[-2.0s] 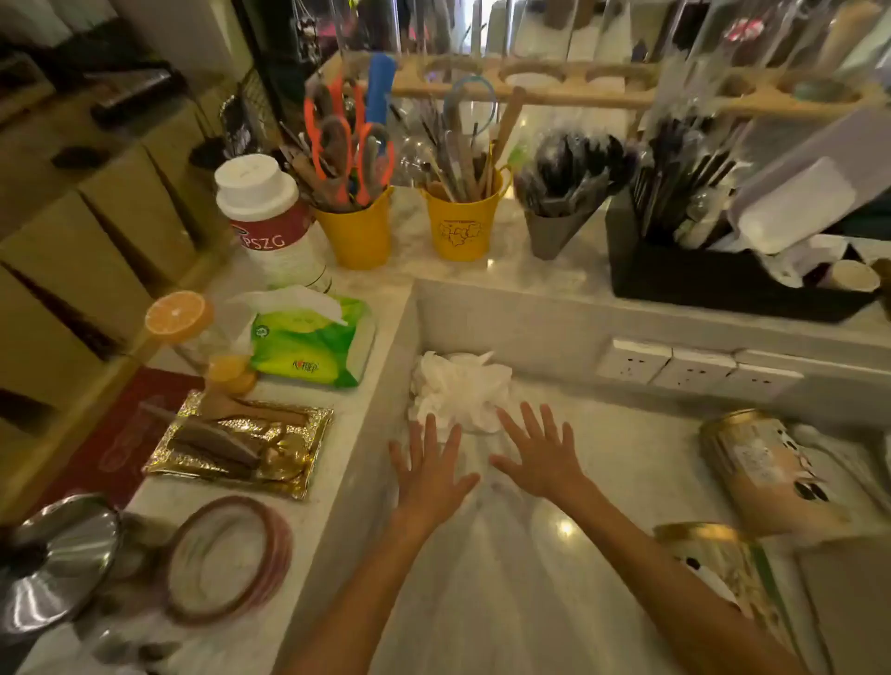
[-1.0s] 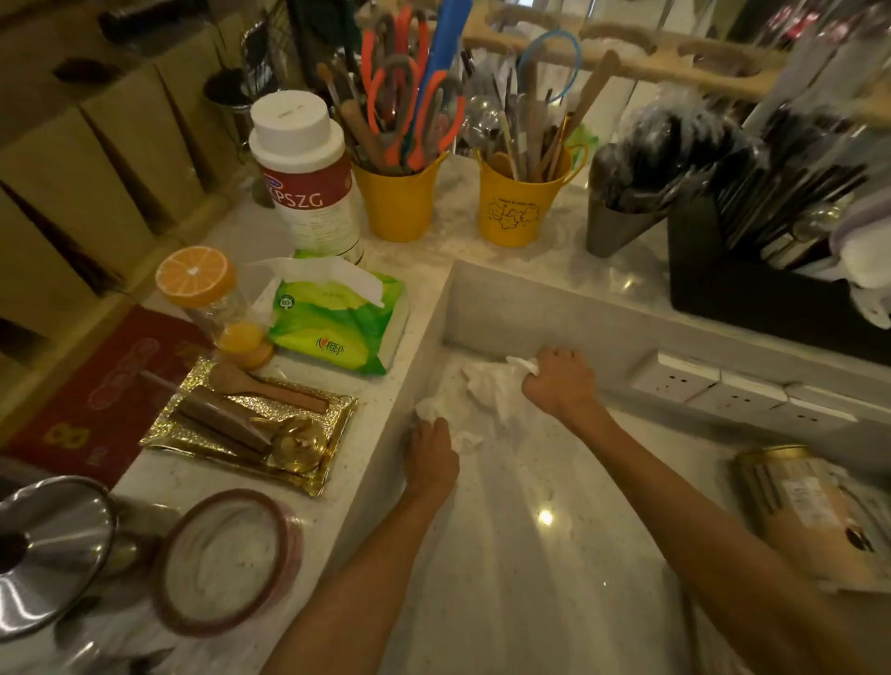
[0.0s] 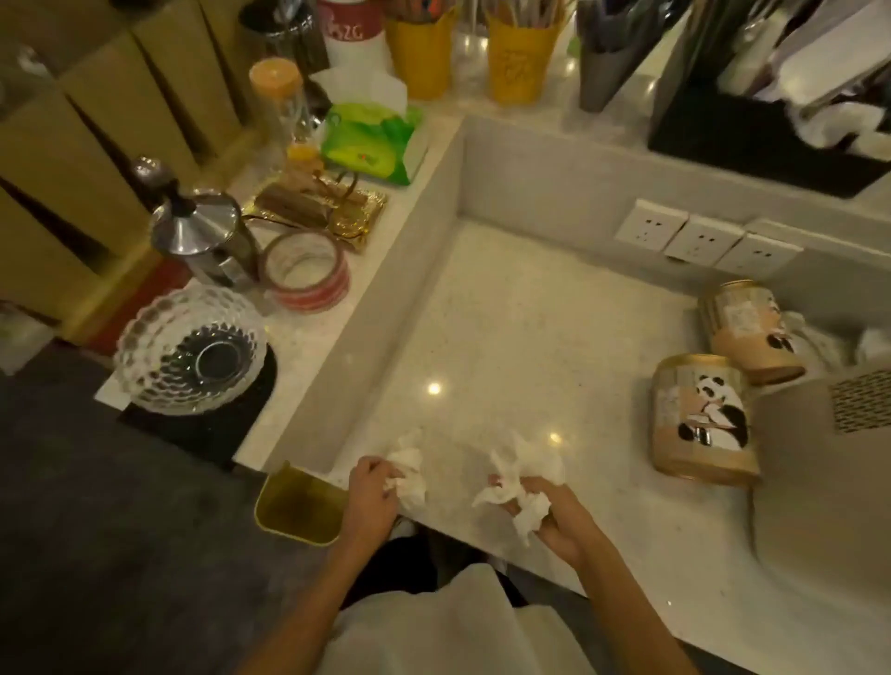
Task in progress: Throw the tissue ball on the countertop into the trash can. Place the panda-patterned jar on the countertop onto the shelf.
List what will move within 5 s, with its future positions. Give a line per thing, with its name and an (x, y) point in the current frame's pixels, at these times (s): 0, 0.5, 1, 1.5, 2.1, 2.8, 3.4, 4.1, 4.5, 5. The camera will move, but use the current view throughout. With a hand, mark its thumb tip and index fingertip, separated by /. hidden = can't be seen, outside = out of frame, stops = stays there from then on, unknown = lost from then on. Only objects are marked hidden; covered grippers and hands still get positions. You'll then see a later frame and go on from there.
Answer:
crumpled white tissue: (406, 473) (270, 614) (277, 559) (316, 487) (326, 494) stops
crumpled white tissue: (515, 490) (344, 583) (315, 549) (329, 502) stops
small gold panda-patterned jar: (703, 420) (703, 420) (703, 420) (703, 420) (703, 420) (703, 420) (703, 420) (698, 418) (549, 471) outside
left hand: (393, 496)/(398, 481) (233, 633)/(237, 631) (226, 568)/(235, 559) (289, 509)/(291, 501) (204, 613)/(220, 597) (481, 654)/(483, 639) (547, 477)/(550, 468) (736, 445)/(676, 413) (608, 523)/(537, 491) outside
right hand: (514, 487)/(503, 471) (323, 590)/(317, 590) (273, 548)/(292, 526) (313, 516)/(316, 490) (279, 600)/(290, 600) outside (692, 552)/(681, 539) (778, 401)/(741, 402) (592, 460)/(582, 451) outside

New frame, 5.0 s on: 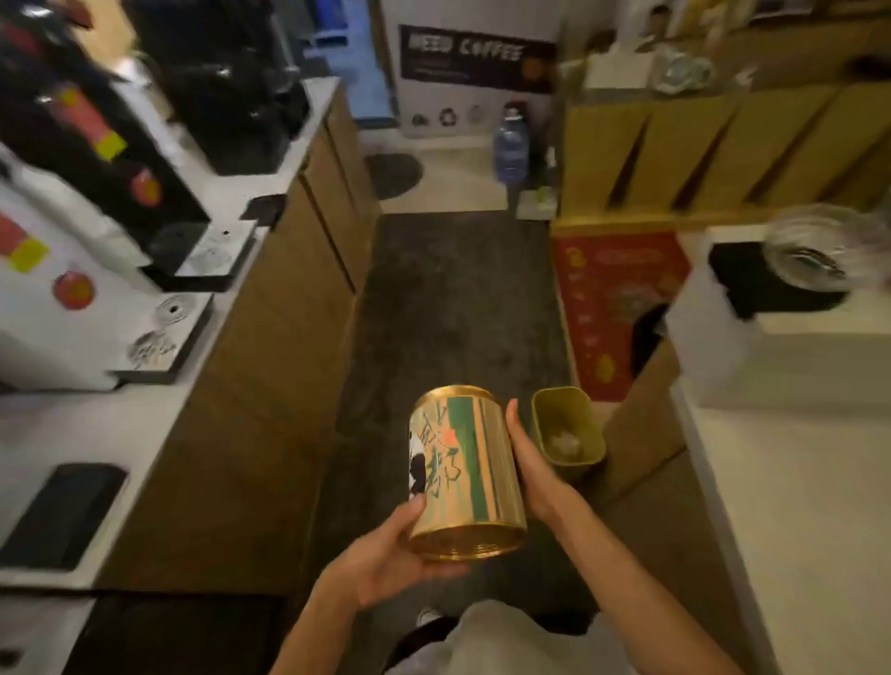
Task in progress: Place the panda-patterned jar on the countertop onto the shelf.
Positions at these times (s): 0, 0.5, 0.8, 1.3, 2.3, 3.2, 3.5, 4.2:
small gold panda-patterned jar: (464, 473) (83, 335) outside outside outside outside outside outside
left hand: (440, 516)/(460, 505) (28, 389)/(94, 383) outside outside outside outside outside outside
right hand: (502, 404)/(461, 437) (79, 242)/(32, 293) outside unknown

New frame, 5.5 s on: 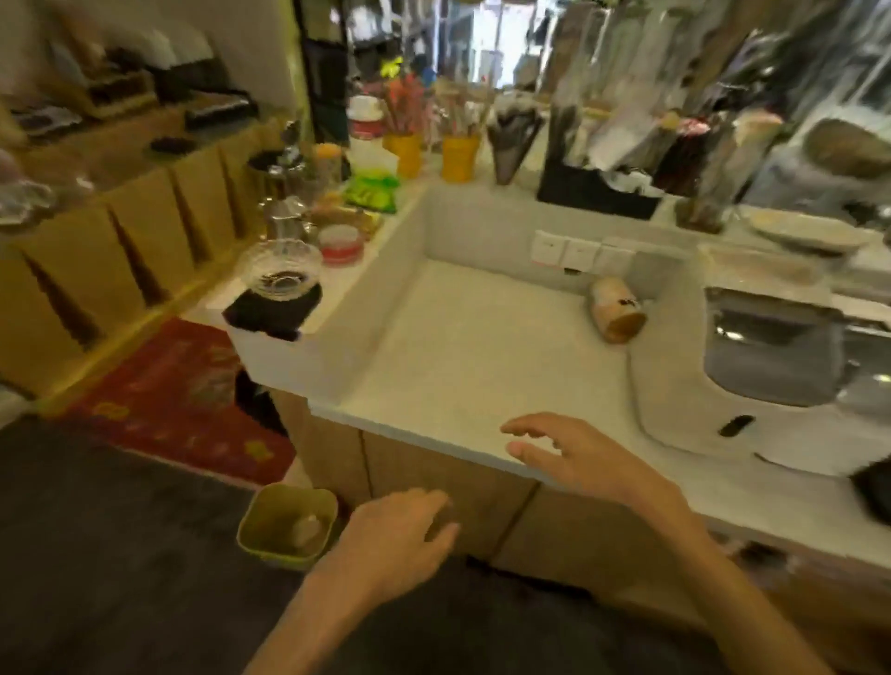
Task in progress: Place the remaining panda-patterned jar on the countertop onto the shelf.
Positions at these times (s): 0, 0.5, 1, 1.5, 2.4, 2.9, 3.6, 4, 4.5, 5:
small gold panda-patterned jar: (615, 309) (615, 309) (615, 309) (600, 307) (391, 435) hidden hidden hidden hidden hidden
left hand: (461, 520)/(458, 498) (515, 382)/(515, 382) (542, 329)/(542, 334) (616, 297)/(598, 306) (404, 437)/(365, 434) unknown
right hand: (509, 441)/(498, 425) (561, 419)/(559, 415) (598, 297)/(594, 301) (599, 269)/(613, 286) (384, 391)/(389, 403) unknown

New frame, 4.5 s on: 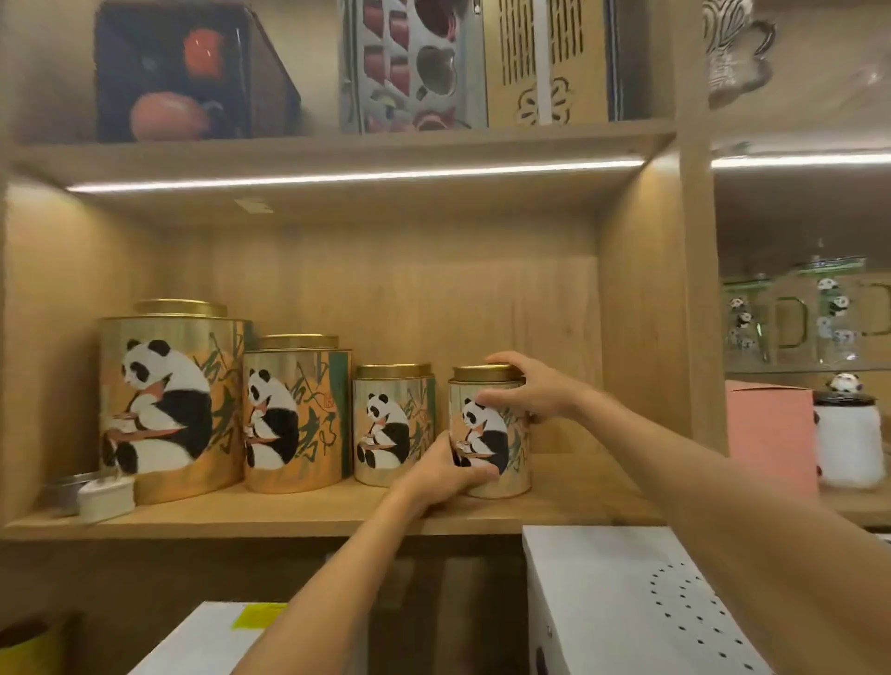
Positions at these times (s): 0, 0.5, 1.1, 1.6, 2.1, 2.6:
left hand: (500, 470)/(474, 439) (495, 458)/(472, 458) (482, 453)/(455, 452) (481, 464)/(451, 451) (479, 461)/(452, 452) (457, 474)/(451, 461)
right hand: (476, 396)/(484, 361) (505, 403)/(518, 383) (498, 453)/(510, 427) (501, 456)/(514, 422) (500, 452)/(514, 420) (512, 464)/(529, 435)

